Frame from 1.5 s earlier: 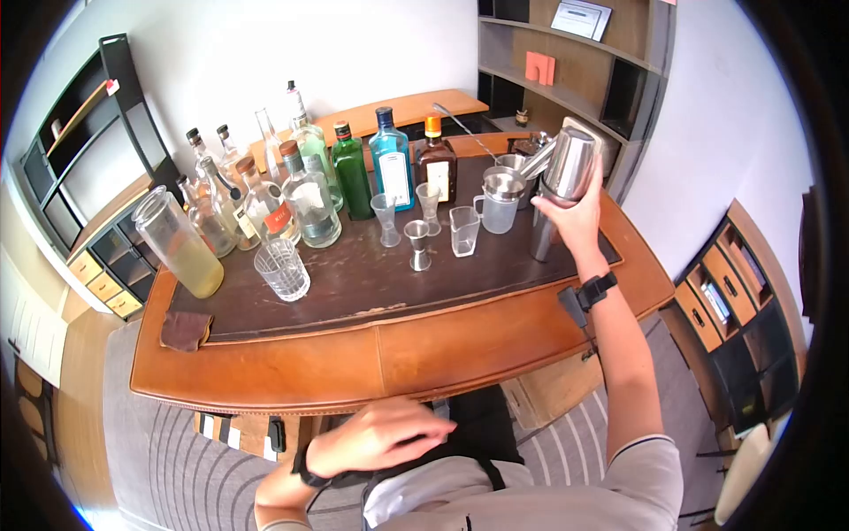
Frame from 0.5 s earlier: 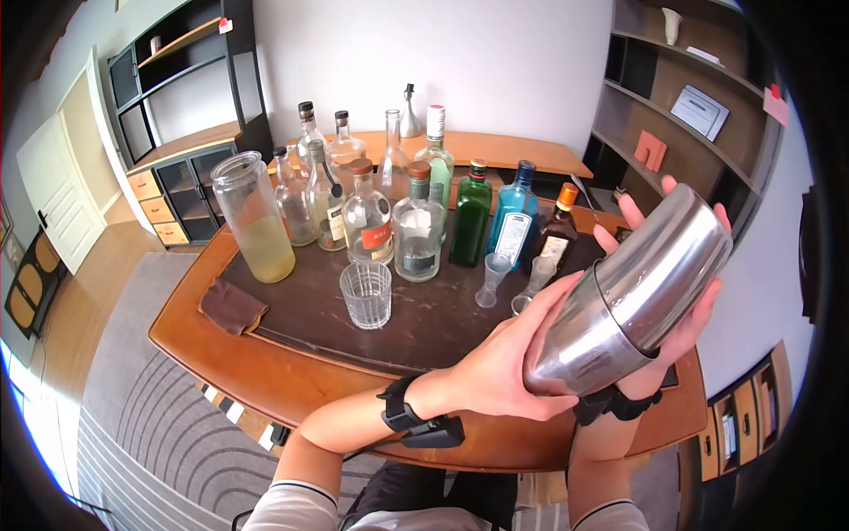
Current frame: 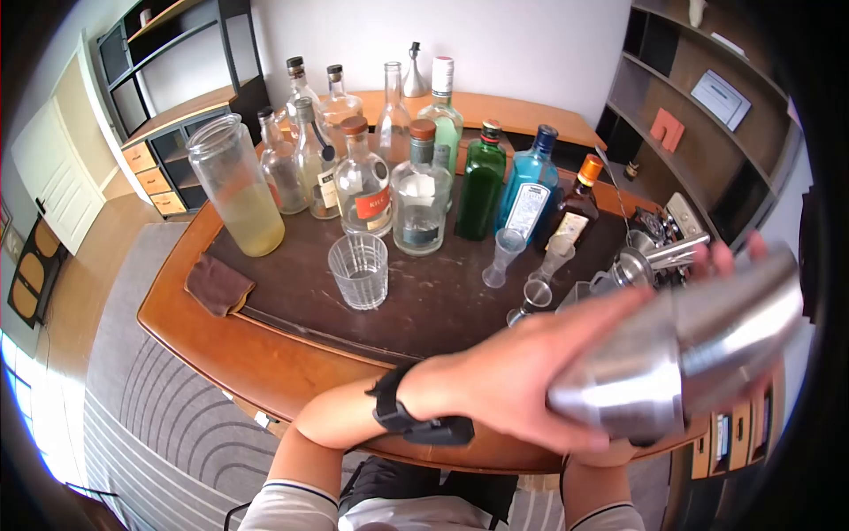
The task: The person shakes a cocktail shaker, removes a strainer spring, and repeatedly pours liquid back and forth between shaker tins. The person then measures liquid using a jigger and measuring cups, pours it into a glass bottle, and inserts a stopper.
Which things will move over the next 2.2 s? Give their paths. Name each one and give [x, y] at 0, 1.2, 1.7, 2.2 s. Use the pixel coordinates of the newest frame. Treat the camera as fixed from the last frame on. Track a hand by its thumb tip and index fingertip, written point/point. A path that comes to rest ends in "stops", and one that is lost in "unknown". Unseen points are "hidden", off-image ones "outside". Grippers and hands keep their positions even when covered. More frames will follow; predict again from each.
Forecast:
stainless steel cocktail shaker: [679, 356] [670, 346] [659, 289] [692, 393]
left hand: [579, 453]/[638, 291] [567, 434]/[601, 287] [593, 409]/[590, 231] [584, 452]/[654, 328]
right hand: [769, 360]/[760, 279] [750, 363]/[707, 218] [717, 302]/[739, 205] [774, 312]/[719, 260]

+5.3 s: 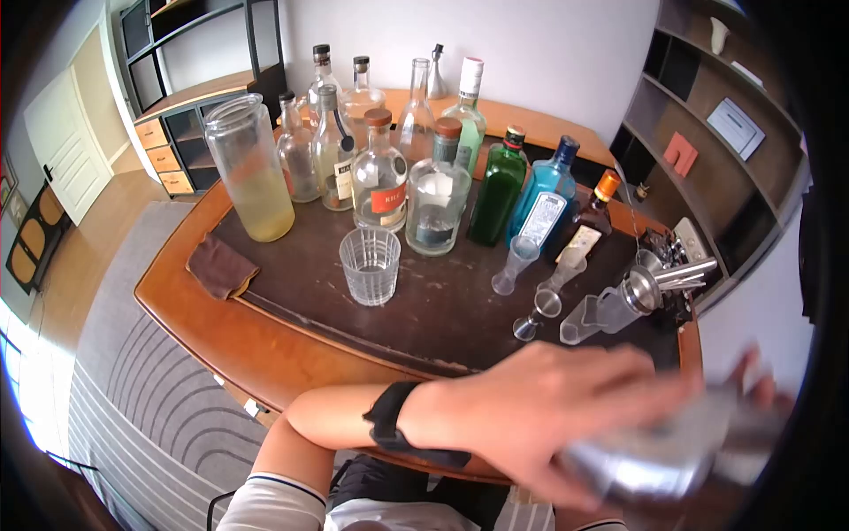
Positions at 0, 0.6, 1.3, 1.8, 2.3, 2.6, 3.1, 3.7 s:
stainless steel cocktail shaker: [683, 451] [693, 370] [694, 365] [698, 377] [692, 367] [695, 385] [693, 381] [694, 430]
left hand: [570, 489]/[679, 366] [597, 459]/[669, 309] [597, 448]/[644, 297] [599, 452]/[657, 298] [598, 442]/[648, 289] [596, 467]/[670, 324] [583, 469]/[666, 326] [585, 479]/[685, 356]
right hand: [769, 382]/[766, 342] [783, 366]/[766, 309] [777, 379]/[770, 348] [784, 359]/[760, 314] [780, 390]/[782, 370] [778, 387]/[780, 307] [781, 372]/[776, 299] [778, 366]/[751, 322]

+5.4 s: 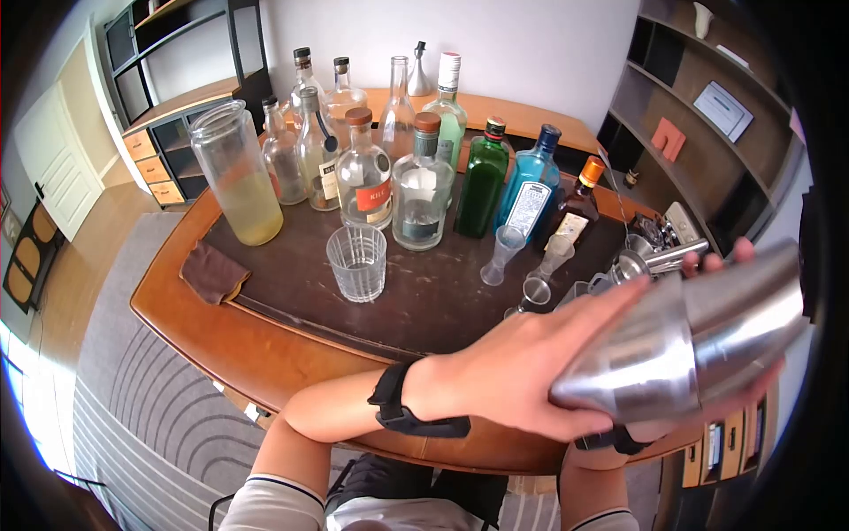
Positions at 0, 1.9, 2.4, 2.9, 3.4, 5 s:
stainless steel cocktail shaker: [683, 342] [678, 435] [673, 448] [677, 417] [680, 441] [658, 460]
left hand: [575, 445]/[635, 291] [577, 462]/[665, 332] [576, 471]/[668, 329] [574, 449]/[659, 305] [590, 471]/[664, 330] [563, 500]/[686, 389]
right hand: [779, 354]/[780, 264] [756, 337]/[740, 311] [780, 358]/[776, 344] [788, 359]/[775, 274] [771, 345]/[754, 327] [774, 328]/[751, 314]

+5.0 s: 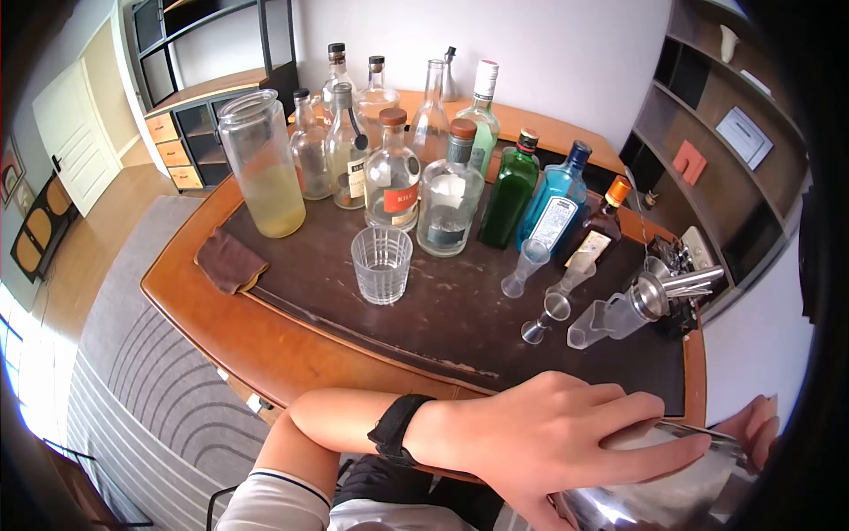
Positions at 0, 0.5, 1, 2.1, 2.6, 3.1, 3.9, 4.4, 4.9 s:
stainless steel cocktail shaker: [663, 481] [667, 474] [682, 461] [673, 468] [696, 417] [697, 398] [697, 418] [659, 485] [670, 471]
left hand: [573, 515]/[703, 410] [584, 505]/[699, 383] [589, 491]/[691, 366] [585, 491]/[698, 382] [592, 477]/[678, 338] [596, 464]/[667, 318] [599, 481]/[680, 347] [571, 509]/[694, 401] [579, 497]/[698, 397]
right hand: [781, 358]/[760, 343] [771, 367]/[764, 349] [767, 389]/[763, 371] [762, 347]/[748, 325] [776, 377]/[759, 353] [780, 351]/[761, 325] [783, 348]/[766, 343] [784, 345]/[769, 326] [789, 336]/[776, 310]

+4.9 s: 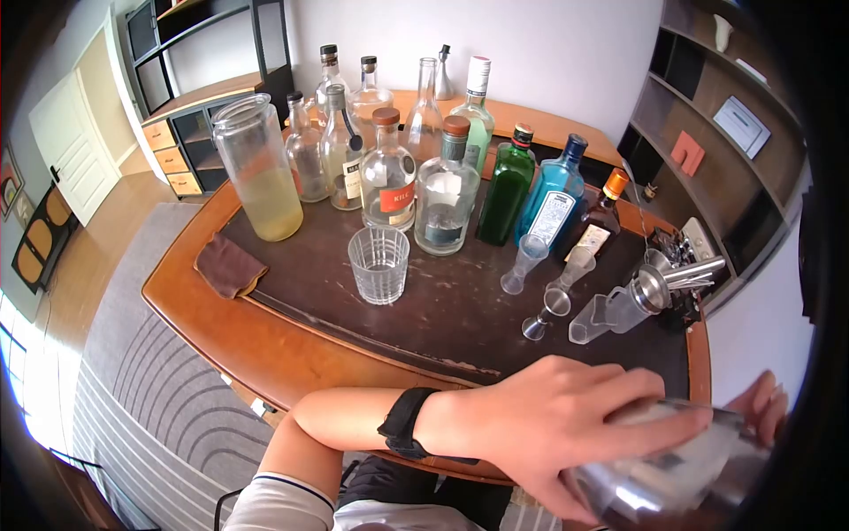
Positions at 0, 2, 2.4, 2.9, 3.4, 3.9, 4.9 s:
stainless steel cocktail shaker: [674, 467] [703, 409] [680, 466] [682, 437] [696, 423] [699, 385] [699, 417]
left hand: [582, 495]/[701, 392] [595, 472]/[693, 345] [591, 488]/[704, 380] [591, 480]/[688, 335] [595, 469]/[685, 313] [604, 454]/[668, 303] [599, 467]/[684, 328]
right hand: [793, 326]/[779, 300] [784, 359]/[772, 350] unknown

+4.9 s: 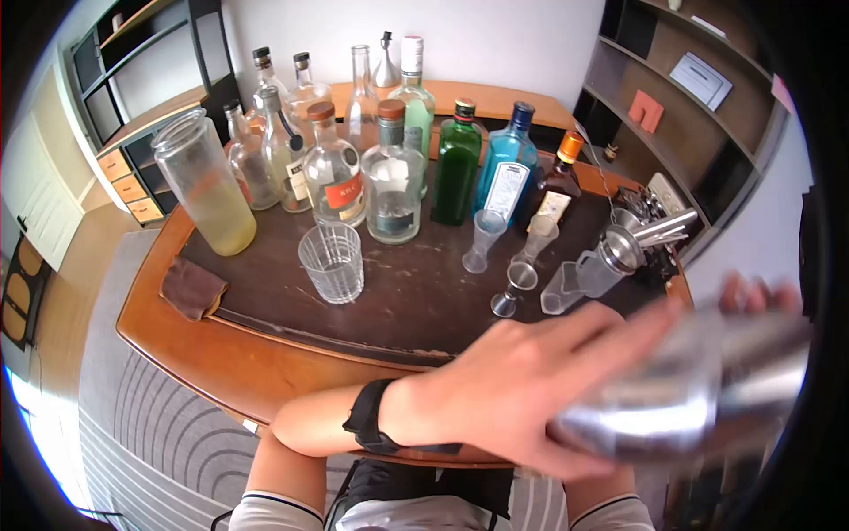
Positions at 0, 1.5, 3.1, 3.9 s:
stainless steel cocktail shaker: [690, 388] [663, 447] [660, 440] [651, 444]
left hand: [586, 449]/[660, 294] [565, 470]/[687, 357] [575, 461]/[686, 327] [575, 473]/[700, 340]
right hand: [794, 311]/[775, 274] [770, 306]/[759, 287] [782, 329]/[771, 296] [781, 328]/[765, 291]

